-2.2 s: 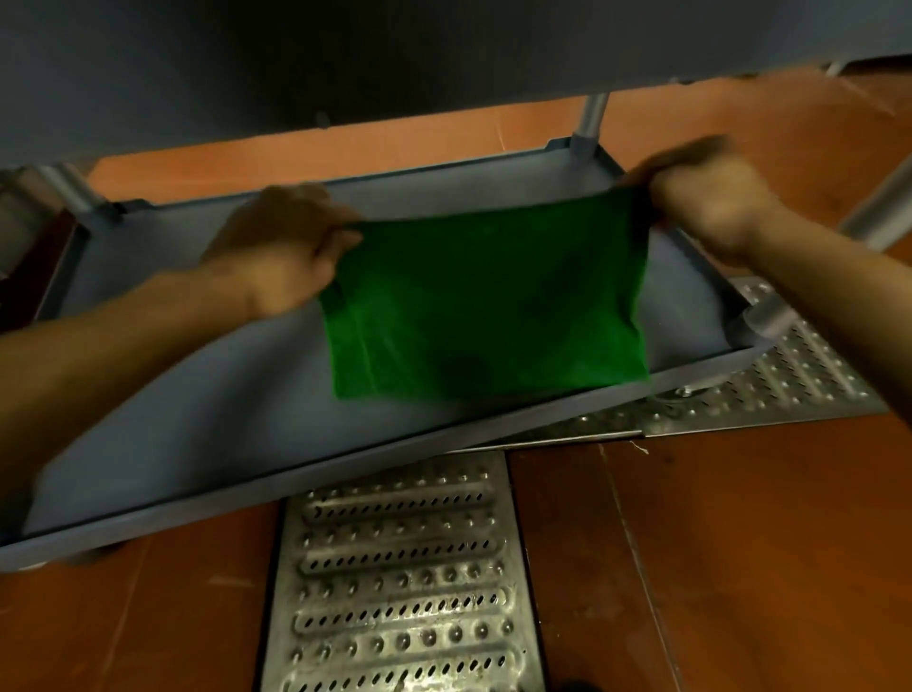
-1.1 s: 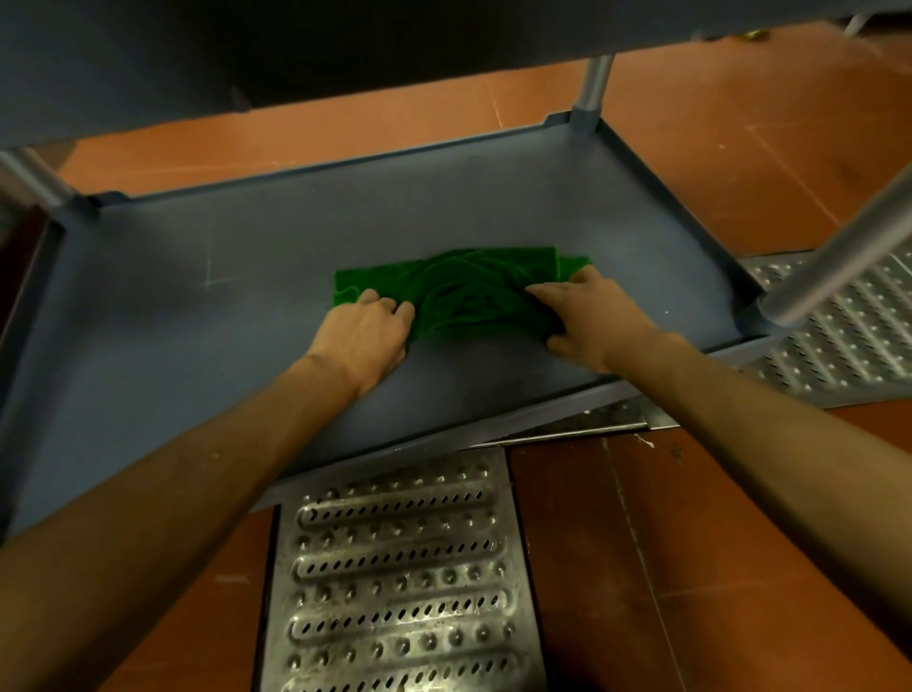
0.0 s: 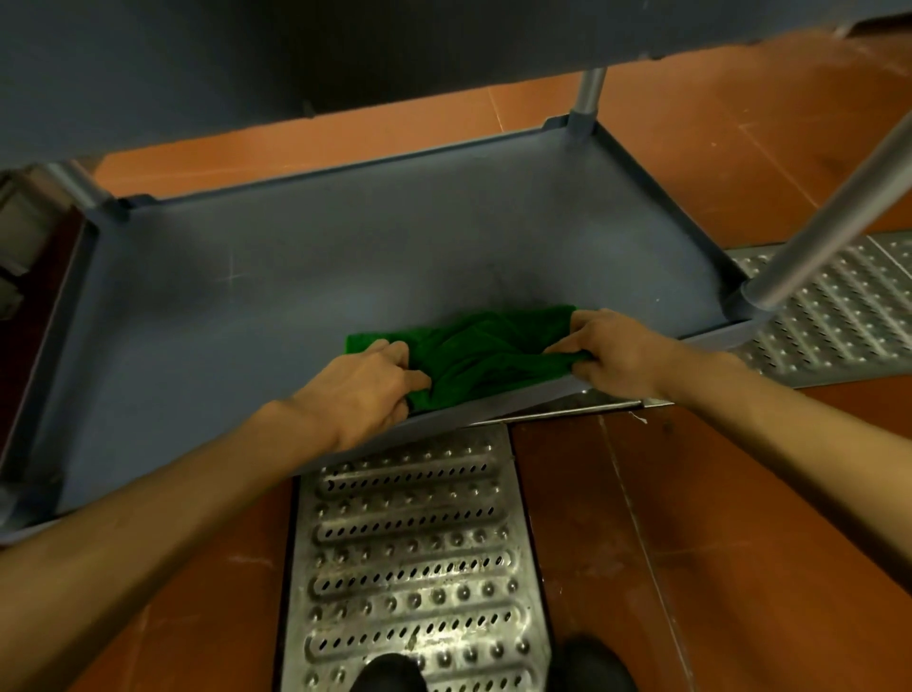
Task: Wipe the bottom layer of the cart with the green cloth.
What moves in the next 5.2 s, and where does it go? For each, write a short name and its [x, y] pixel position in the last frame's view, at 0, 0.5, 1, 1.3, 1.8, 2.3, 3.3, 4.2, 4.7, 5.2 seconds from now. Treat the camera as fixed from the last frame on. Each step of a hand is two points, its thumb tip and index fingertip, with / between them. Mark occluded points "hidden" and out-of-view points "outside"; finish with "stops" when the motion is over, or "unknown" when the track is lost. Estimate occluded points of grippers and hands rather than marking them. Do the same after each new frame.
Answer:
green cloth: [477, 354] [497, 280] [542, 259] [531, 258] [524, 309] [491, 362] [202, 436] [417, 349] [591, 312] [579, 309]
left hand: [411, 394]/[437, 366] [403, 269]/[417, 246] [489, 287]/[493, 229] [492, 287]/[504, 251] [476, 341]/[494, 313] [440, 401]/[465, 372] [110, 524]/[161, 451] [364, 369]/[388, 340] [539, 347]/[564, 302] [517, 350]/[549, 296]
right hand: [570, 363]/[540, 351] [599, 254]/[578, 258] [596, 265]/[590, 223] [586, 276]/[576, 240] [595, 321]/[567, 299] [579, 369]/[537, 346] [266, 452]/[243, 416] [466, 375]/[447, 336] [668, 326]/[638, 299] [593, 312]/[612, 277]

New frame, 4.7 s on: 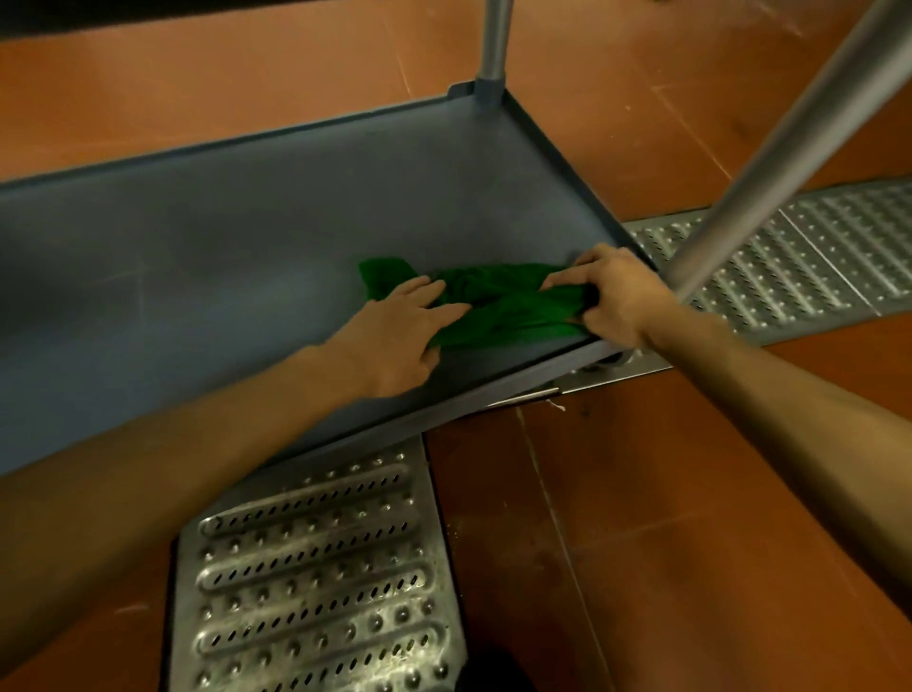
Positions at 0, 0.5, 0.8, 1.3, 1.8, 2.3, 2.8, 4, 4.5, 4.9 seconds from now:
green cloth: [492, 302] [479, 300] [403, 289] [203, 295] [9, 420] [127, 458] [302, 398] [364, 307] [368, 234] [241, 233]
left hand: [436, 347]/[462, 293] [413, 351]/[444, 288] [340, 337]/[368, 275] [139, 367]/[150, 300] outside [77, 535]/[98, 468] [257, 451]/[284, 396] [34, 478]/[46, 446] [66, 483]/[45, 525] [70, 472]/[58, 511]
right hand: [573, 313]/[541, 285] [492, 304]/[515, 261] [411, 287]/[447, 244] [205, 296]/[240, 247] [22, 415]/[58, 363] [146, 471]/[173, 427] [326, 425]/[352, 393] [310, 329]/[380, 251] [345, 228]/[384, 202] [189, 232]/[222, 197]

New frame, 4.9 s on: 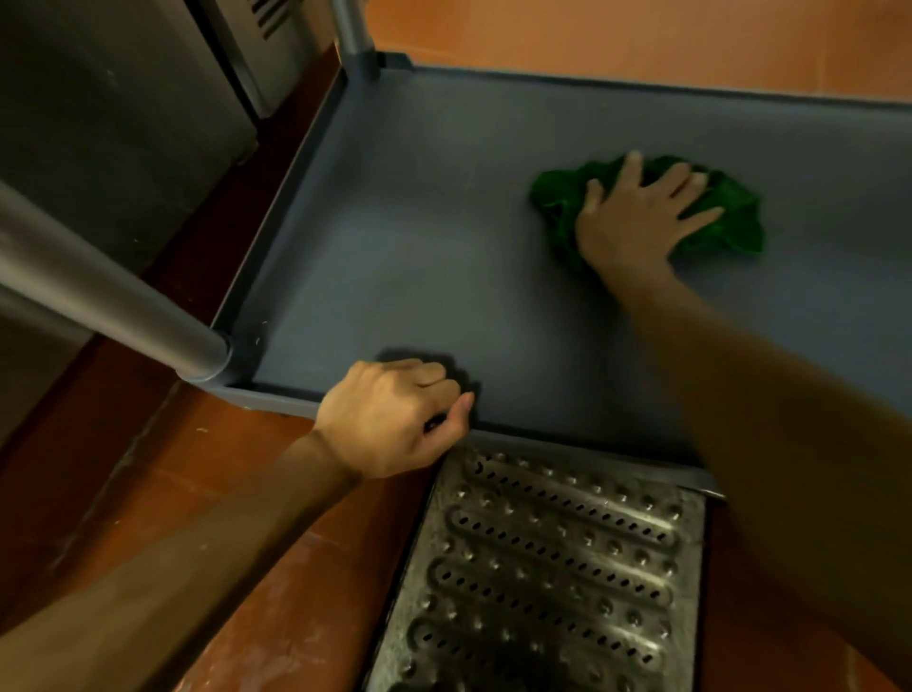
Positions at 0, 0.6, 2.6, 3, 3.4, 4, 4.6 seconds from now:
green cloth: [641, 207] [468, 284] [614, 127] [596, 107] [517, 201] [596, 349] [759, 357]
left hand: [467, 389]/[433, 412] [464, 373]/[424, 385] [459, 311]/[457, 336] [466, 329]/[451, 359] [457, 333]/[450, 349] [459, 340]/[435, 344] [459, 352]/[434, 364]
right hand: [599, 187]/[642, 161] [436, 308]/[445, 254] [620, 106]/[656, 87] [598, 85]/[631, 70] [504, 187]/[520, 148] [584, 371]/[590, 315] [746, 325]/[794, 291]

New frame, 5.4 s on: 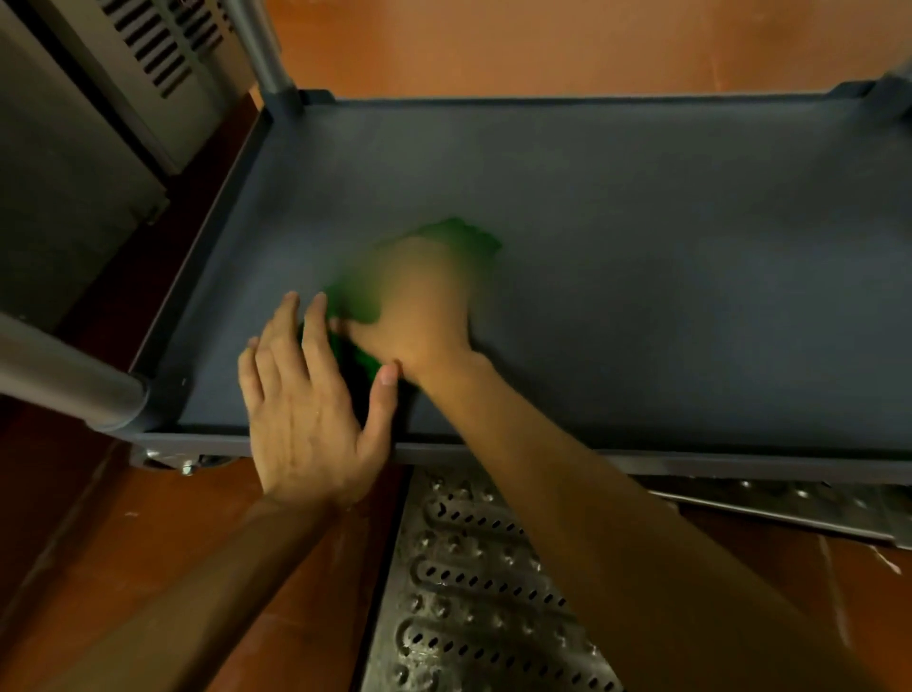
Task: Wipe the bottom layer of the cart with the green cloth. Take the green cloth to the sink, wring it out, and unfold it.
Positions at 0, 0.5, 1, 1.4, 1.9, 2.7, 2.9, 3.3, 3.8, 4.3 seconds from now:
green cloth: [406, 285] [443, 362] [715, 378] [695, 401] hidden hidden hidden hidden hidden hidden
left hand: [383, 355]/[313, 303] [378, 357]/[341, 325] [368, 373]/[354, 344] [410, 398]/[378, 373] unknown
right hand: [334, 318]/[354, 261] [409, 409]/[407, 344] [702, 404]/[690, 346] [687, 374]/[700, 344] unknown

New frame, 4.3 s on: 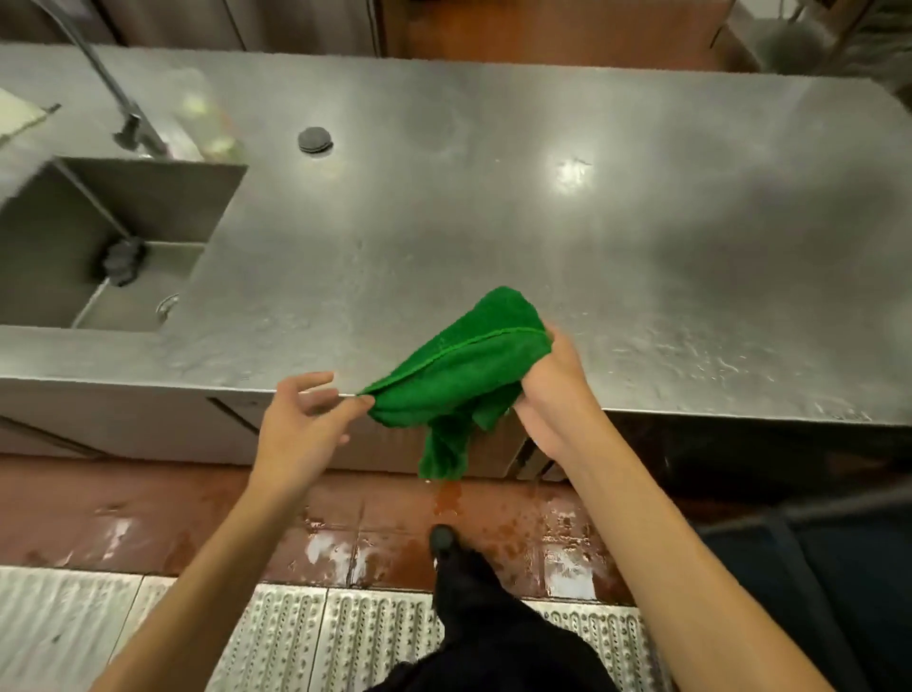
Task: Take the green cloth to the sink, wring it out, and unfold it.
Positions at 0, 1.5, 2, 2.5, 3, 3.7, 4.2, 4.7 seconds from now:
green cloth: [463, 371] outside outside outside outside outside outside outside
left hand: [361, 397]/[341, 381] outside outside outside outside outside outside outside
right hand: [491, 332]/[483, 321] outside outside outside outside outside/[0, 146] [1, 161]/[10, 156] outside

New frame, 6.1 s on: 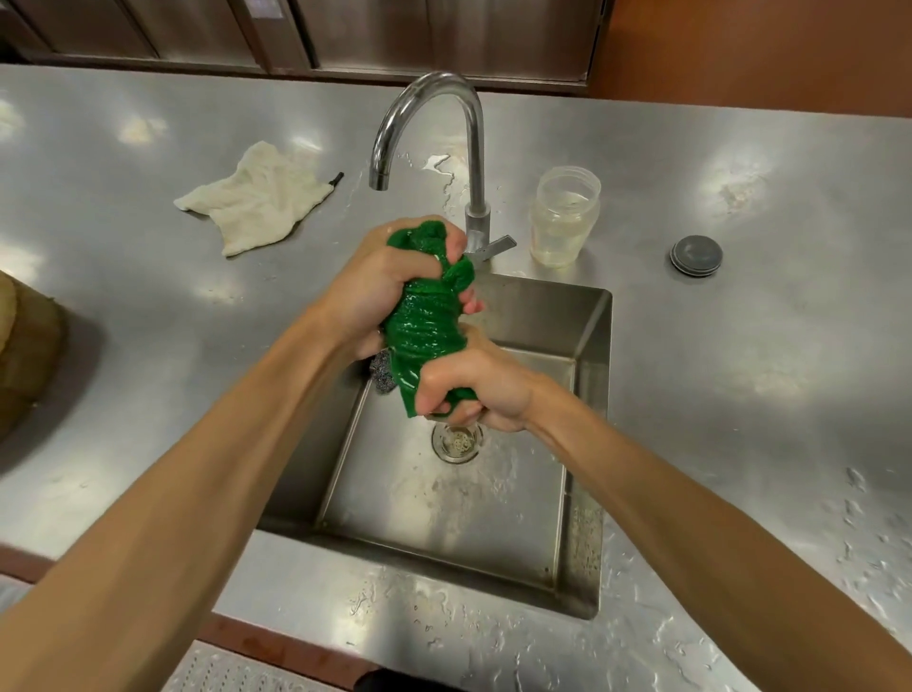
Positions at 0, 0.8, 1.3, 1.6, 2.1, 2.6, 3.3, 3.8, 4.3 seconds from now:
green cloth: [426, 320] [403, 346] [309, 406] [177, 461] outside outside outside outside outside
left hand: [447, 291]/[455, 270] [363, 293]/[364, 296] [172, 373]/[158, 390] [39, 495]/outside [27, 564]/[45, 469] outside outside outside outside
right hand: [418, 411]/[440, 392] [416, 344]/[431, 318] [350, 298]/[381, 273] [270, 350]/[318, 350] outside [83, 389]/[150, 370] outside outside outside

